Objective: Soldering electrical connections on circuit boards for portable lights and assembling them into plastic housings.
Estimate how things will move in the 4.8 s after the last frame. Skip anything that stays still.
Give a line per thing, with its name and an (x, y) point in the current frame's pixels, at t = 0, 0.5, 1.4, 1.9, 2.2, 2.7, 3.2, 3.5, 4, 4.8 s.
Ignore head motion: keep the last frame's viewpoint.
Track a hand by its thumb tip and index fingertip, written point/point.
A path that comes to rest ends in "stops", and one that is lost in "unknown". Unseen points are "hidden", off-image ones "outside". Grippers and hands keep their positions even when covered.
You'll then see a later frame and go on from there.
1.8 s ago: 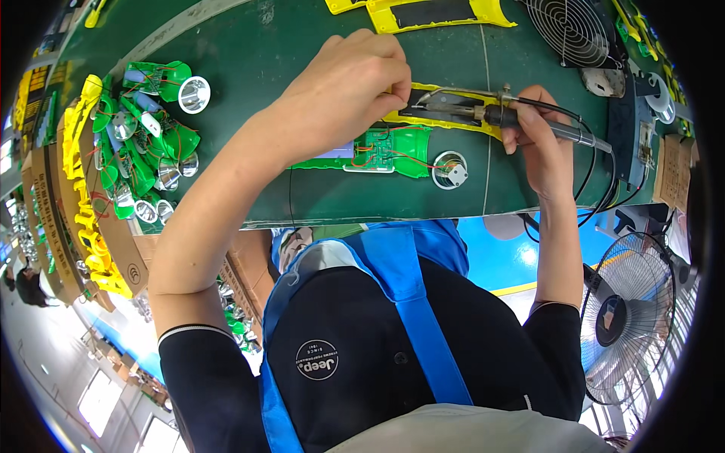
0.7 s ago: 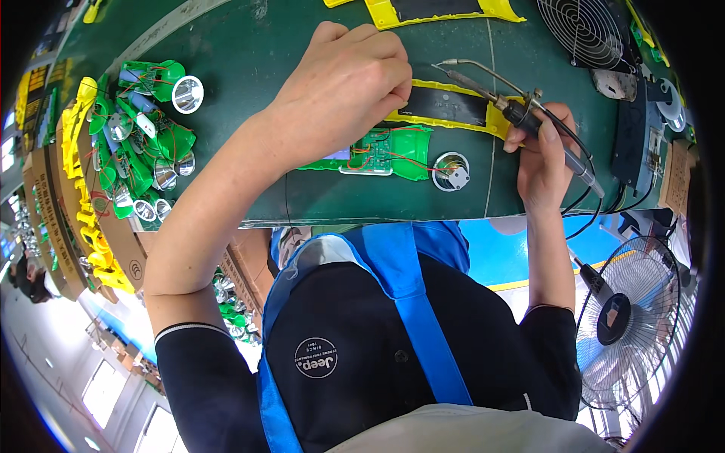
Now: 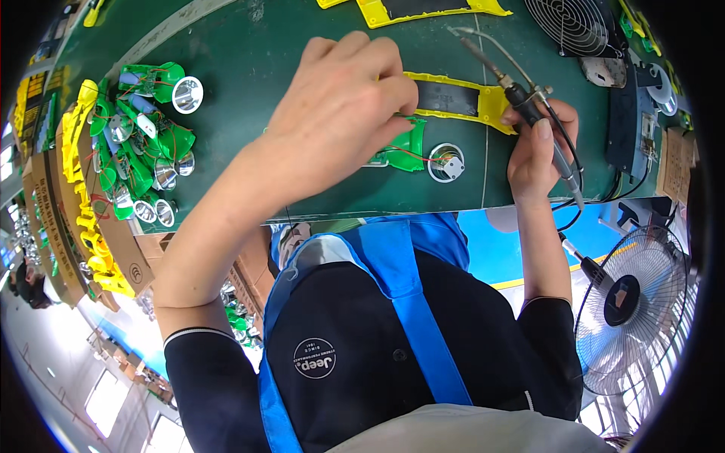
soldering iron with solder feed tube: (528, 111) (500, 84) (531, 124) (550, 130) (548, 127) (554, 118) (541, 127) (534, 140) (511, 153) (533, 152)
yellow housing cover with solar panel: (447, 100) (415, 107) (410, 108) (410, 108) (412, 109) (410, 101) stops
left hand: (400, 113)/(399, 108) (430, 121)/(436, 116) (419, 110)/(413, 111) (423, 109)/(414, 110) (427, 108)/(415, 108) (296, 207)/(307, 193) (384, 161)/(390, 157) (386, 159)/(388, 159) (387, 155)/(383, 158) (384, 159)/(382, 157)
right hand: (541, 124)/(537, 103) (519, 89)/(504, 65) (529, 113)/(522, 111) (562, 127)/(549, 118) (566, 128)/(550, 119) (573, 120)/(556, 107) (559, 127)/(540, 117) (548, 129)/(532, 129) (516, 144)/(509, 139) (548, 143)/(532, 135)

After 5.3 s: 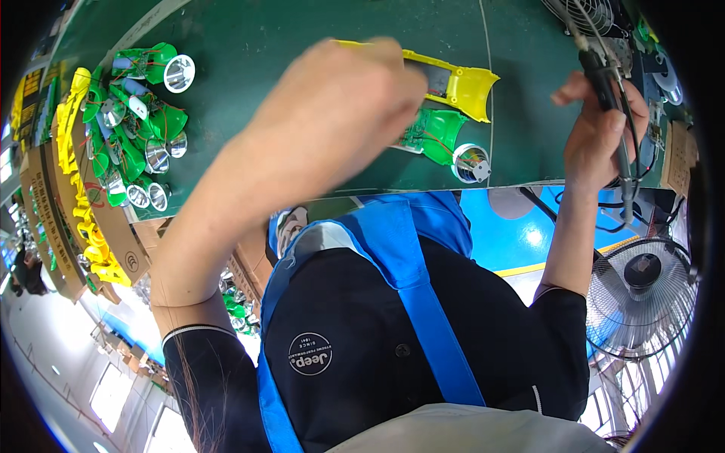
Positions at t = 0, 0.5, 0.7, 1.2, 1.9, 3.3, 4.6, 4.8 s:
soldering iron with solder feed tube: (604, 93) outside (546, 48) (523, 58) outside (474, 20) (517, 152) (516, 152)
yellow housing cover with solar panel: (428, 77) (411, 95) (366, 91) outside outside hidden hidden hidden
green housing with circuit board and reflector: (417, 131) (411, 138) (390, 127) outside outside hidden hidden hidden
yellow housing cover with solar panel: hidden outside (467, 35) (452, 55) (417, 7) (382, 29) stops
green housing with circuit board and reflector: hidden hidden hidden hidden hidden (289, 114) (425, 107) (425, 107)
yellow housing cover with solar panel: hidden (56, 122) (56, 122) (56, 122) (62, 115) outside stops
left hand: (396, 112)/(392, 101) (362, 151)/(370, 100) (327, 147)/(309, 102) outside (57, 124)/(54, 114) (241, 139)/(247, 90) (396, 117)/(398, 107) (397, 121)/(401, 106)
right hand: (618, 119)/(602, 75) outside (533, 50)/(545, 26) (520, 79)/(532, 52) (544, 10)/outside (467, 44)/outside (529, 148)/(527, 139) (528, 151)/(526, 141)

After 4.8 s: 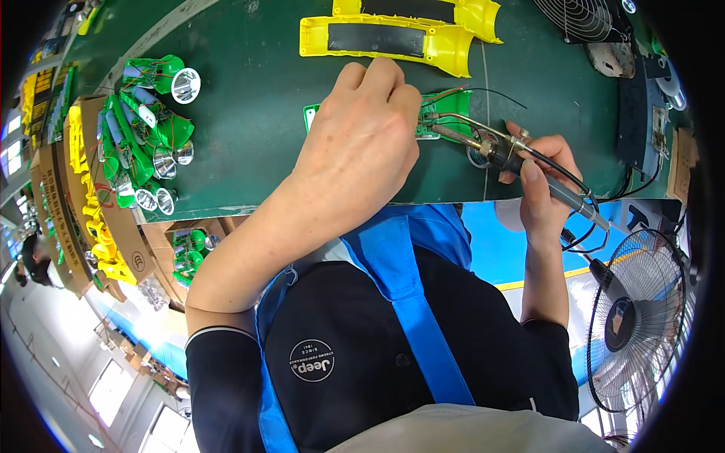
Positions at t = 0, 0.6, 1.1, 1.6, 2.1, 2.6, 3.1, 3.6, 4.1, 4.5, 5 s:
soldering iron with solder feed tube: (515, 162) (523, 162) (572, 123) (529, 55) (502, 93) (515, 99) (501, 99) (514, 107) (503, 104) (511, 106) (522, 108)
yellow housing cover with solar panel: (384, 42) (384, 42) (384, 42) (384, 42) (423, 82) (430, 92) (431, 92) (432, 92) (428, 89) (431, 90) (434, 89)
left hand: (396, 130)/(399, 115) (397, 131)/(398, 114) (398, 127)/(399, 117) (440, 116)/(452, 94) (350, 83)/(349, 85) (368, 71)/(365, 63) (376, 77)/(372, 73) (374, 76)/(372, 73) (368, 74)/(367, 70) (370, 74)/(370, 70) (373, 75)/(370, 70)
right hand: (527, 161)/(526, 152) (538, 165)/(532, 148) (588, 144)/(580, 111) (521, 67)/(530, 35) (491, 106)/(501, 75) (527, 93)/(518, 89) (499, 88)/(498, 88) (514, 95)/(509, 91) (497, 93)/(495, 88) (513, 95)/(509, 92) (534, 108)/(526, 97)

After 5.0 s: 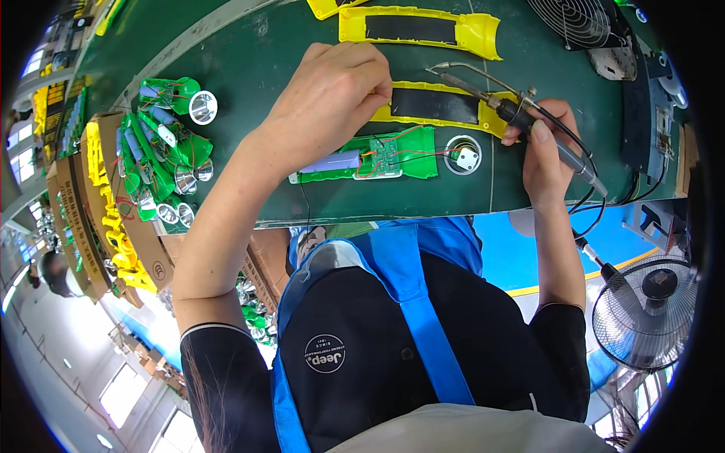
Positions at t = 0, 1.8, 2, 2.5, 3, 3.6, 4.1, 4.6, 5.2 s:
soldering iron with solder feed tube: (524, 121) (526, 110) (525, 111) (557, 130) (564, 122) (561, 124) (552, 132) (507, 142) (499, 151)
yellow housing cover with solar panel: (439, 106) (408, 117) (407, 117) (407, 117) (411, 112) (406, 107) stops
left hand: (381, 95)/(377, 91) (412, 127)/(417, 122) (416, 124)/(419, 121) (415, 125)/(415, 121) (403, 123)/(416, 117) (302, 213)/(313, 198) (370, 181)/(376, 175) (372, 169)/(371, 164) (368, 166)/(373, 162)
right hand: (536, 121)/(529, 109) (527, 102)/(524, 97) (524, 106)/(523, 99) (568, 123)/(554, 114) (579, 118)/(562, 107) (582, 128)/(561, 110) (572, 135)/(549, 113) (511, 132)/(503, 126) (500, 144)/(499, 134)

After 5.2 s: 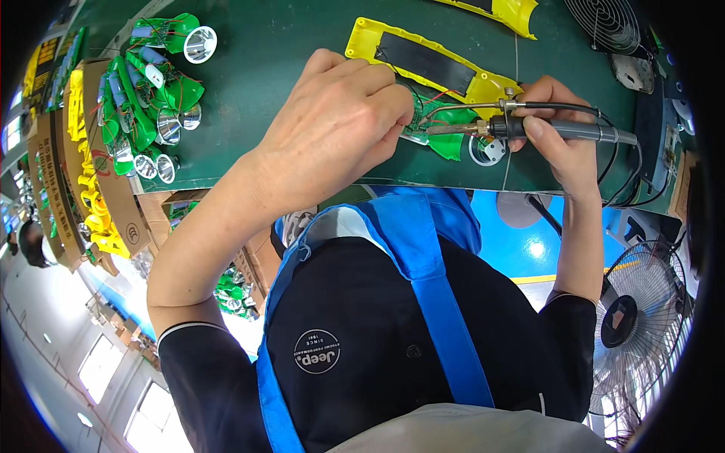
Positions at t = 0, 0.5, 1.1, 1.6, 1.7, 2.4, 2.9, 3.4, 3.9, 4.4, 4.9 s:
soldering iron with solder feed tube: (523, 128) (554, 129) (543, 36) (553, 38) (548, 34) (589, 60) (575, 156) (554, 141) (539, 139) (532, 140) (548, 138)
yellow housing cover with solar panel: (433, 67) (433, 67) (408, 87) hidden hidden hidden hidden hidden hidden hidden hidden
yellow housing cover with solar panel: (493, 8) (493, 8) outside (468, 15) (463, 11) outside stops
green housing with circuit board and reflector: (165, 33) (165, 33) (165, 33) (165, 33) (165, 33) outside (434, 78) (383, 105) stops
left hand: (382, 123)/(391, 118) (384, 122)/(393, 117) (333, 121)/(353, 85) unknown
right hand: (527, 120)/(522, 111) (570, 128)/(553, 109) (523, 21)/outside (556, 56)/(564, 36) (552, 55)/(559, 31) (591, 87)/(599, 56) (593, 175)/(587, 154) (573, 146)/(561, 134) (552, 136)/(548, 127) (545, 140)/(543, 131) (558, 142)/(553, 127)

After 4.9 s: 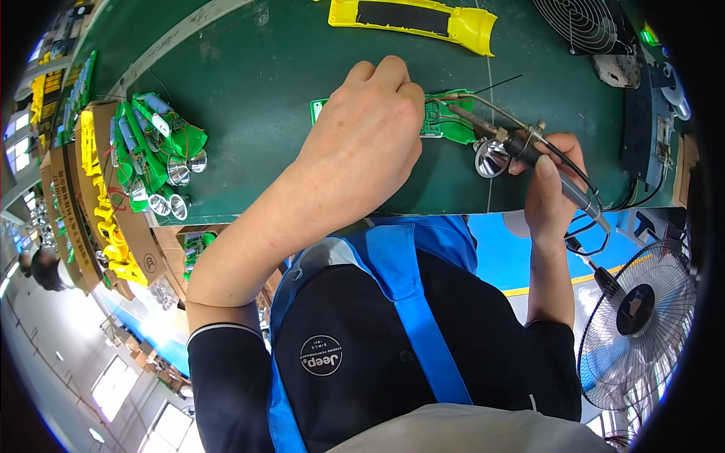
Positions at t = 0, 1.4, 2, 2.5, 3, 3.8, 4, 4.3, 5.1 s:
soldering iron with solder feed tube: (529, 155) (533, 105) (517, 104) (520, 107) (542, 104) (544, 105) (545, 105) (546, 105) (564, 111)
yellow housing cover with solar panel: (410, 19) (451, 99) (447, 98) (447, 99) (454, 97) (455, 97) (454, 96) (454, 96) (420, 103)
left hand: (397, 123)/(401, 120) (399, 87)/(397, 81) (399, 91)/(398, 86) (400, 90)/(399, 89) (399, 88)/(396, 88) (399, 91)/(401, 89) (398, 86)/(402, 82) (394, 127)/(404, 116) (419, 116)/(427, 109)
right hand: (538, 159)/(534, 143) (542, 96)/(536, 91) (517, 90)/(514, 92) (524, 94)/(520, 95) (556, 103)/(542, 91) unknown

